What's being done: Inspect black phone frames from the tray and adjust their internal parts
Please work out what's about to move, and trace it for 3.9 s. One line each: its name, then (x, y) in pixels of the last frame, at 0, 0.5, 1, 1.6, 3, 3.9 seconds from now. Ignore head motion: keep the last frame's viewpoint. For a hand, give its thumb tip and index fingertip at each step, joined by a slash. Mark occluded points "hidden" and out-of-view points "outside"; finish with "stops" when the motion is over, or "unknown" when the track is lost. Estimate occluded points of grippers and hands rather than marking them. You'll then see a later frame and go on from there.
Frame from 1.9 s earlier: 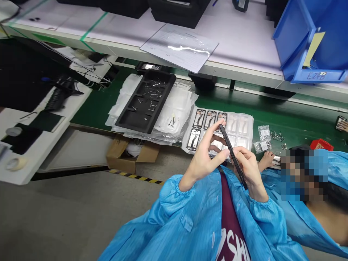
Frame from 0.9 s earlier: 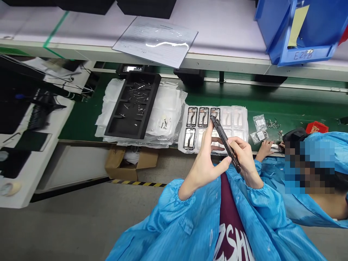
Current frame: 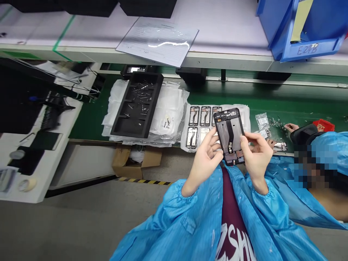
black phone frame with ribbon cable: (230, 137) (230, 137) (234, 137) (233, 136) (227, 138) (222, 141)
left hand: (227, 149)/(219, 125) (227, 150)/(220, 125) (233, 157)/(224, 125) (234, 158)/(230, 125) (224, 137)/(222, 134) (195, 143)/(187, 133)
right hand: (242, 137)/(242, 136) (244, 140)/(242, 138) (244, 135)/(244, 134) (238, 134)/(237, 137) (233, 135)/(232, 138) (223, 138)/(225, 140)

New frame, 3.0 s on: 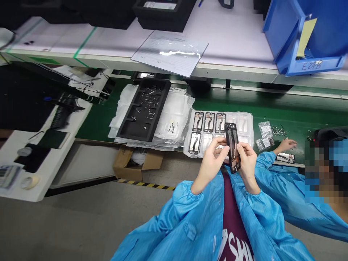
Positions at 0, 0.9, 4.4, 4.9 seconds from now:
black phone frame with ribbon cable: (233, 147) (224, 148) (215, 110) (215, 110)
black phone frame with ribbon cable: (195, 143) (192, 139) (180, 102) (186, 103)
left hand: (231, 147)/(228, 143) (198, 149)/(191, 138) (187, 102)/(189, 105) (187, 100)/(190, 101)
right hand: (238, 145)/(237, 147) (227, 145)/(229, 147) (190, 112)/(191, 114) (197, 112)/(198, 117)

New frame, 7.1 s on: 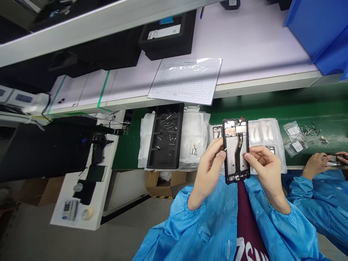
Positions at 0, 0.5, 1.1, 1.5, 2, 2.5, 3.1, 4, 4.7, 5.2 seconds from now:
black phone frame with ribbon cable: (237, 150) (237, 147) (240, 153) (241, 156) (242, 149) (243, 145) (241, 140) (277, 144) (282, 144) (281, 147)
left hand: (227, 149)/(237, 140) (225, 149)/(229, 137) (235, 151)/(236, 135) (234, 148)/(235, 140) (227, 148)/(233, 141) (225, 142)/(233, 133) (224, 134)/(231, 128) (269, 133)/(274, 133) (273, 134)/(274, 134) (274, 132)/(273, 133)
right hand: (244, 154)/(247, 151) (246, 155)/(250, 151) (244, 154)/(243, 154) (243, 155)/(242, 155) (251, 155)/(254, 151) (252, 156)/(253, 153) (248, 150)/(251, 147) (281, 152)/(280, 152) (284, 152)/(283, 153) (287, 154)/(286, 155)

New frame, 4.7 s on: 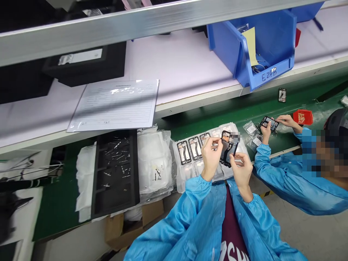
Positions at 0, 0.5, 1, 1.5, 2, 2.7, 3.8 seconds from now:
black phone frame with ribbon cable: (229, 149) (227, 152) (228, 154) (226, 155) stops
left hand: (219, 141)/(221, 141) (218, 141)/(218, 141) (217, 144)/(220, 144) (214, 146)/(219, 147) (214, 147)/(218, 150) (211, 149)/(216, 152) (216, 149)/(215, 149)
right hand: (232, 156)/(234, 156) (231, 157)/(234, 157) (233, 160)/(236, 160) (233, 163)/(235, 163) (232, 163)/(235, 163) (233, 167)/(236, 167) (230, 167)/(232, 165)

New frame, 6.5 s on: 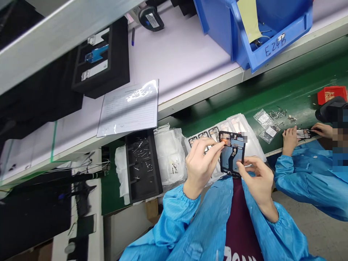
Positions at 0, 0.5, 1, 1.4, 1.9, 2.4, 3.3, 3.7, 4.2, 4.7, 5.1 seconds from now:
black phone frame with ribbon cable: (232, 154) (232, 155) (231, 157) (234, 156) (212, 158) (208, 163) (203, 171) (207, 167) (210, 164) (216, 163) (230, 160)
small thin flex strip: hidden hidden hidden hidden hidden hidden (219, 225) (211, 203) (220, 157) (235, 151) (251, 147)
left hand: (220, 146)/(224, 144) (218, 146)/(221, 148) (218, 150)/(221, 150) (220, 159)/(203, 139) (209, 163)/(220, 164) (206, 174)/(214, 175) (195, 177)/(216, 176) (200, 167)/(210, 175) (205, 164)/(212, 176) (219, 157)/(220, 163) (230, 153)/(229, 160)
right hand: (239, 163)/(240, 163) (240, 165)/(241, 164) (239, 167)/(240, 167) (241, 165)/(243, 164) (221, 163)/(216, 156) (204, 173)/(186, 179) (223, 196)/(209, 207) (221, 185)/(207, 195) (218, 164)/(216, 168) (240, 153)/(237, 160) (251, 150)/(249, 153)

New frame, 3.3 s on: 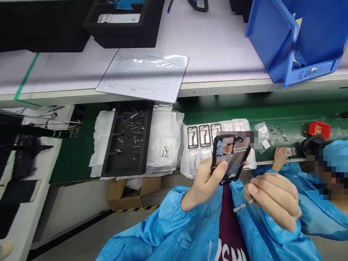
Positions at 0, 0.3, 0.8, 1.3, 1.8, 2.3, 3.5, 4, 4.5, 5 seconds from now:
black phone frame with ribbon cable: (231, 157) (232, 156) (232, 154) (227, 156) (229, 159) (235, 156) (248, 150) (247, 155) (245, 158) (244, 158)
small thin flex strip: (243, 206) (245, 185) (250, 150) (252, 149) (253, 153) (256, 154) hidden hidden hidden hidden
left hand: (228, 160)/(238, 166) (229, 154)/(229, 164) (230, 153)/(229, 166) (234, 151)/(229, 158) (231, 153)/(227, 159) (237, 152)/(233, 155) (249, 152)/(246, 158) (248, 154)/(242, 163) stops
right hand: (244, 184)/(238, 189) (248, 173)/(252, 174) (247, 155)/(244, 158) (259, 152)/(251, 158) (254, 154)/(250, 157) (260, 153)/(253, 159) (257, 155)/(252, 149) (254, 160)/(251, 151) (253, 160)/(250, 152) (251, 160)/(247, 152)

